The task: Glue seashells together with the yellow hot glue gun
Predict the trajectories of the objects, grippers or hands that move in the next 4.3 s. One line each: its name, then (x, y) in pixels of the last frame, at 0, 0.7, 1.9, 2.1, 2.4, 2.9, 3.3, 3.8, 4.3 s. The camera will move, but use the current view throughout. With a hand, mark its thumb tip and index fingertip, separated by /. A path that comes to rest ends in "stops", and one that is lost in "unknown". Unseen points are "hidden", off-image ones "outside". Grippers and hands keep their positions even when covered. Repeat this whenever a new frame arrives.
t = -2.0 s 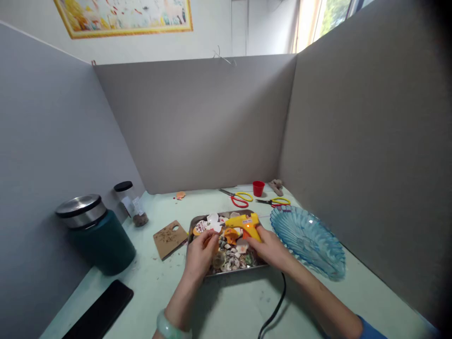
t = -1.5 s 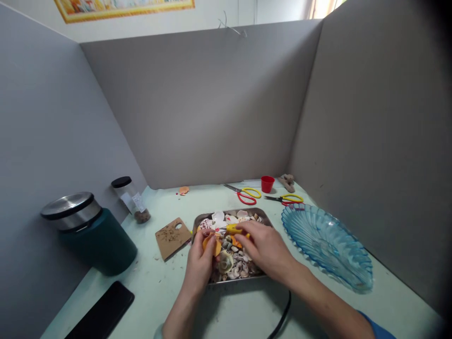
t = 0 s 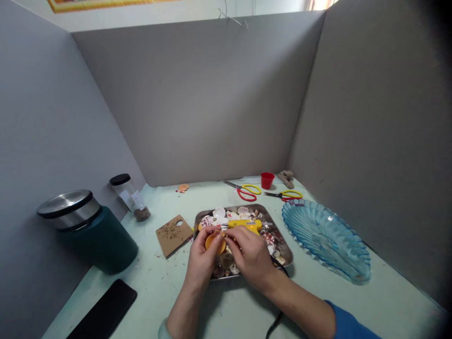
right hand: (229, 237)/(223, 236) (230, 237)/(228, 242) (229, 236)/(226, 239) (227, 238)/(225, 241) (229, 236)/(226, 238) (227, 241)/(224, 238) (228, 239)/(228, 241) (232, 237)/(232, 241) (232, 242)/(228, 249)

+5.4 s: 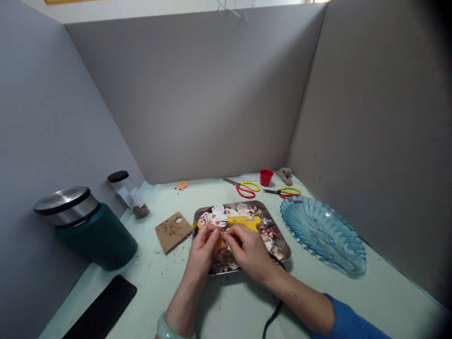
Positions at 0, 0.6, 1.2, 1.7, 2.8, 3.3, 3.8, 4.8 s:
yellow hot glue gun: (246, 222) (246, 222) (246, 222) (246, 222) (266, 194) (254, 206) (249, 227) (242, 234)
orange scallop shell piece: (219, 241) (218, 241) (217, 243) (216, 243) (209, 241) (211, 240) (212, 237) (211, 234)
left hand: (220, 230)/(219, 233) (221, 229)/(220, 231) (220, 229)/(218, 235) (217, 226)/(218, 232) (208, 226)/(208, 228) (211, 225)/(206, 226) (217, 230)/(205, 229) (215, 229)/(209, 226)
right hand: (225, 235)/(227, 243) (226, 234)/(227, 243) (224, 238)/(228, 247) (223, 240)/(224, 241) (257, 216)/(257, 208) (251, 223)/(247, 213) (245, 241)/(240, 238) (236, 249)/(233, 247)

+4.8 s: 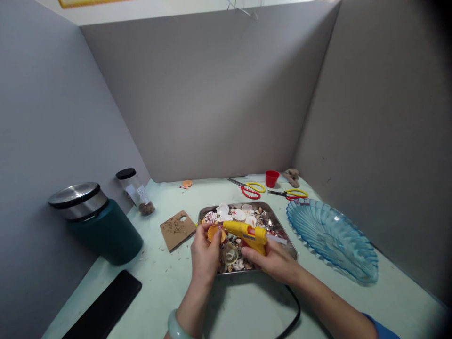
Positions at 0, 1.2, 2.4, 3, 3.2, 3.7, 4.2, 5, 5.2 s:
left hand: (220, 229)/(214, 225) (225, 226)/(212, 227) (216, 223)/(205, 224) stops
right hand: (242, 249)/(239, 248) (242, 251)/(235, 246) (243, 251)/(239, 251) (242, 252)/(242, 256) (242, 253)/(244, 256) (242, 249)/(242, 250) (242, 254)/(242, 257) (242, 255)/(243, 258) (243, 252)/(241, 253)

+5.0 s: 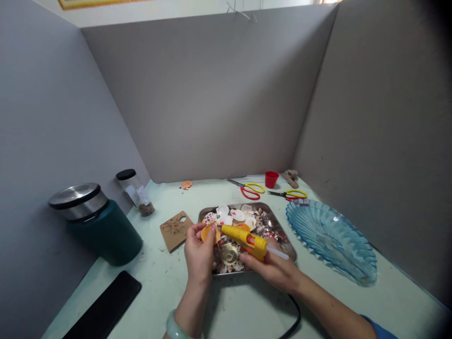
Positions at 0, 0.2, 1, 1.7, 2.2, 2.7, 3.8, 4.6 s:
yellow hot glue gun: (247, 239) (249, 236) (250, 237) (247, 238) (239, 236) (262, 224) (259, 222) (256, 227)
orange scallop shell piece: (210, 234) (212, 235) (215, 236) (210, 233) (219, 235) (232, 239) (233, 244) (231, 248)
left hand: (216, 225)/(205, 226) (217, 226)/(206, 226) (222, 227)/(208, 227) (216, 224)/(203, 225) (223, 227)/(211, 226) (232, 229)/(229, 227) (236, 234)/(235, 235) (241, 237)/(239, 237)
right hand: (241, 255)/(243, 259) (242, 252)/(241, 254) (242, 251)/(238, 249) (241, 253)/(240, 255) (230, 251)/(233, 246) (244, 233)/(246, 230) (244, 234)/(246, 229) (241, 237)/(242, 234)

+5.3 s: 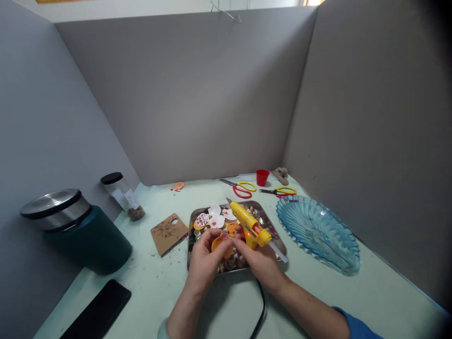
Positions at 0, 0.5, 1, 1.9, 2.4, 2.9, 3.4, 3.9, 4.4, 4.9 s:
yellow hot glue gun: (249, 224) (250, 224) (248, 228) (252, 224) (251, 225) (249, 225) (250, 228) (243, 233) (239, 233) (238, 233)
orange scallop shell piece: (222, 247) (222, 245) (220, 244) (221, 242) (220, 242) (219, 242) (213, 242) (209, 236) stops
left hand: (231, 238)/(226, 234) (229, 234)/(226, 240) (229, 234)/(223, 242) (229, 233)/(223, 235) (228, 233)/(222, 235) (227, 234)/(222, 238) (225, 233)/(216, 239) (216, 229)/(212, 229) (211, 228)/(207, 228) (212, 228)/(210, 224)
right hand: (233, 235)/(233, 235) (232, 235)/(235, 235) (231, 239)/(234, 239) (235, 233)/(236, 234) (236, 236)/(236, 237) (235, 236)/(235, 237) (235, 237)/(234, 234) (231, 247)/(229, 243) (229, 248)/(226, 253) (230, 246)/(228, 243)

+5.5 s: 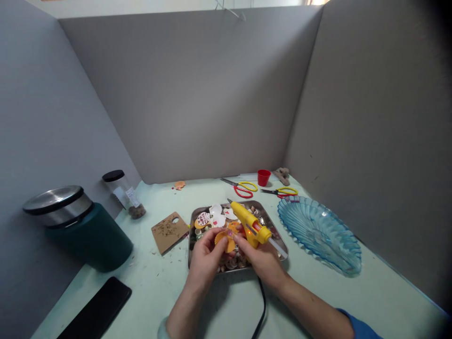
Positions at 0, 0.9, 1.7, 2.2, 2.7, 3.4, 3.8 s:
orange scallop shell piece: (225, 241) (226, 247) (232, 243) (231, 236) (233, 244) (230, 242) (228, 241)
left hand: (232, 235)/(227, 232) (232, 237)/(225, 239) (231, 246)/(232, 237) (233, 247)/(224, 225) (240, 253)/(232, 231) (239, 249)/(229, 230) (232, 239)/(225, 223)
right hand: (234, 233)/(235, 231) (237, 233)/(237, 230) (240, 229)/(241, 225) (239, 231)/(239, 226) (240, 229)/(242, 223) (237, 232)/(239, 226) (237, 233)/(237, 228)

